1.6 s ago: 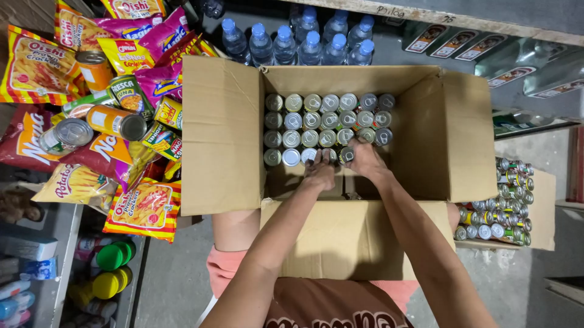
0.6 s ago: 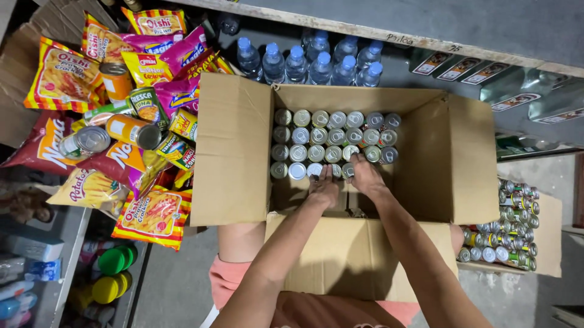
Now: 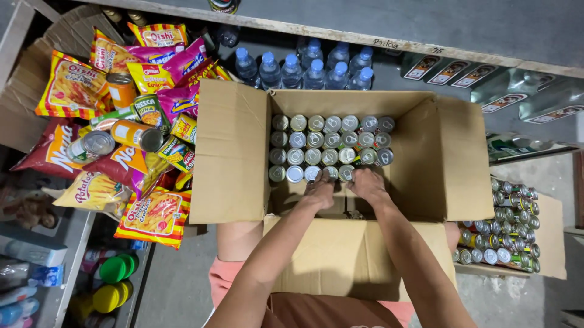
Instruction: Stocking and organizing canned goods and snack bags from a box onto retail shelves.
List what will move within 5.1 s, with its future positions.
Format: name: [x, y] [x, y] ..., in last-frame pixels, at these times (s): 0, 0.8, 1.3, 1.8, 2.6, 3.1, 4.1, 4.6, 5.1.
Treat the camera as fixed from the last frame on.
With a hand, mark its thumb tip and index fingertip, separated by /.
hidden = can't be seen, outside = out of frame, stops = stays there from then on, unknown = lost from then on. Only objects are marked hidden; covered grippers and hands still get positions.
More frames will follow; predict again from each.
small can with black and yellow label: [224, 5] [224, 5] [224, 5] [224, 5] outside [258, 22] [318, 156] [349, 163] [369, 162]
left hand: [319, 199]/[335, 184] [286, 136]/[285, 124] [233, 59]/[229, 28] [213, 21]/outside [218, 13]/outside [249, 50]/outside [320, 158]/[314, 149] [338, 170]/[334, 156] [340, 195]/[356, 180]
right hand: [347, 187]/[354, 181] [286, 133]/[287, 125] [243, 60]/[242, 53] [223, 19]/outside [223, 14]/outside [255, 45]/[268, 11] [313, 176]/[328, 139] [344, 177]/[351, 150] [368, 170]/[372, 153]

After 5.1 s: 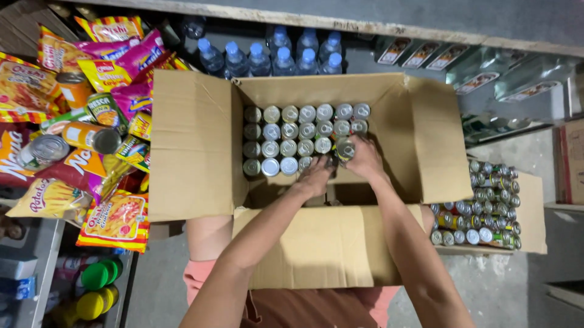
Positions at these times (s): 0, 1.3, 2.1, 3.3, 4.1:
small can with black and yellow label: [344, 150] [343, 163] stops
right hand: [343, 159]/[346, 142] [341, 175]/[350, 154] [341, 172]/[345, 160] [339, 173]/[343, 164] [338, 174]/[348, 162]

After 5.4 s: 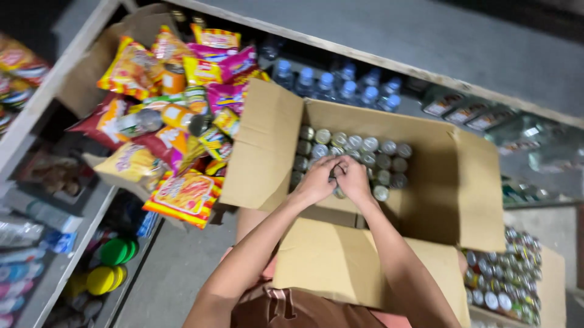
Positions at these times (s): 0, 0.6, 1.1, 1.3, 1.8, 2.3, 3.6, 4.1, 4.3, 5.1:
green Young's Town sardine can: [139, 123] [139, 123] [139, 123] [145, 124] [149, 122] [162, 117] [308, 152] [345, 171] [357, 176] [391, 173]
left hand: [335, 179]/[341, 158] [209, 144]/[205, 127] [126, 141]/[111, 120] [122, 147]/[108, 115] [122, 147]/[117, 113] [151, 136]/[120, 105] [303, 150]/[299, 135] [331, 155]/[347, 157] [345, 159]/[357, 164] [368, 186]/[369, 182]
right hand: [339, 168]/[338, 161] [226, 148]/[225, 141] [155, 134]/[148, 118] [142, 131]/[143, 107] [132, 133]/[132, 102] [145, 114]/[156, 106] [334, 146]/[326, 137] [369, 164]/[363, 155] [382, 168]/[372, 161] [385, 176]/[399, 161]

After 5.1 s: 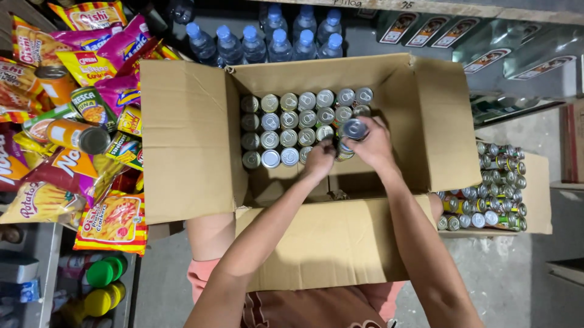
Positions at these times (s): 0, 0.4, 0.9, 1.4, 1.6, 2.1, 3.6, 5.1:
green Young's Town sardine can: [352, 132] [362, 137] [361, 147] [359, 148] [359, 150] [361, 151] [359, 155] [359, 155]
left hand: [332, 150]/[334, 144] [336, 171]/[348, 147] [329, 176]/[343, 152] [329, 178]/[342, 155] [329, 178]/[342, 155] [330, 182]/[343, 155] [319, 178]/[319, 163] [144, 164]/[120, 137]
right hand: [344, 140]/[357, 119] [357, 145]/[366, 129] [358, 156]/[366, 132] [353, 160]/[361, 137] [354, 162]/[361, 142] [354, 162]/[362, 147] [366, 158]/[372, 153] [168, 174]/[164, 163]

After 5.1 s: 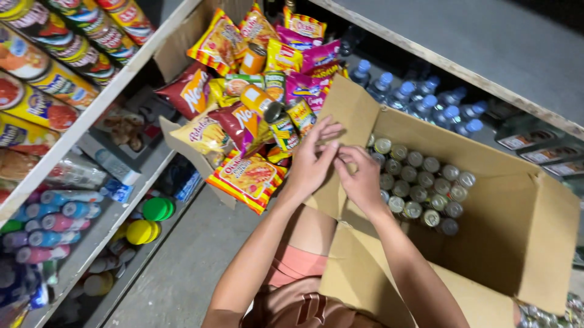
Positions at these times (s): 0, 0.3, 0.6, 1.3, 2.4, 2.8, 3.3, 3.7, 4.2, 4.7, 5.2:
orange-labelled can: [262, 103] [262, 103] [262, 103] [262, 103] [382, 137] [391, 155] [395, 182] [389, 192] [387, 196] [374, 193] [352, 199]
left hand: [335, 143]/[330, 116] [277, 121]/[269, 100] [254, 105]/[248, 85] [256, 99]/[237, 90] [374, 135]/[370, 110] [396, 158]/[378, 127] [409, 200]/[406, 167] [391, 206]/[393, 180] [376, 199]/[367, 186] [360, 189]/[377, 184] [351, 196]/[357, 192]
right hand: [336, 159]/[338, 149] [292, 146]/[294, 135] [280, 131]/[283, 111] [263, 124]/[278, 96] [409, 143]/[386, 137] [417, 165]/[395, 158] [416, 184]/[403, 180] [388, 200]/[403, 181] [388, 201]/[402, 189] [373, 197]/[386, 183] [369, 200]/[365, 195]

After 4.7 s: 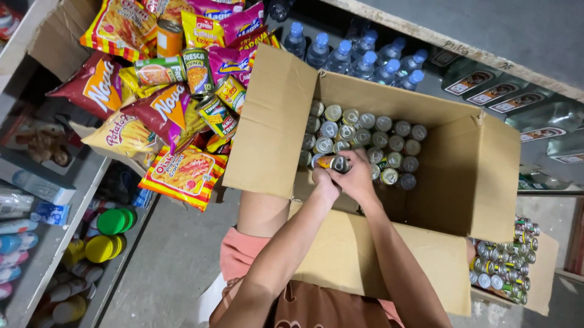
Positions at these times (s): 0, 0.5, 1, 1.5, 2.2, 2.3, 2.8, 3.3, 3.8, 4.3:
orange-labelled can: [333, 164] [313, 173] [305, 181] [304, 176] [304, 175] [303, 176] [304, 175] hidden hidden hidden
left hand: [319, 162]/[335, 154] [312, 171]/[318, 165] [346, 169]/[346, 160] [318, 192]/[310, 172] [329, 203]/[328, 197] [328, 202]/[328, 196] [283, 227]/[285, 217] [278, 239]/[280, 226] [328, 206]/[325, 193] [326, 195]/[308, 176]
right hand: [328, 170]/[339, 154] [329, 172]/[325, 167] [326, 173]/[323, 165] [318, 171]/[313, 168] [312, 175]/[306, 168] [312, 174]/[308, 170] [313, 174]/[307, 169] [324, 179]/[316, 176] [314, 185]/[308, 174] [322, 179]/[309, 170]

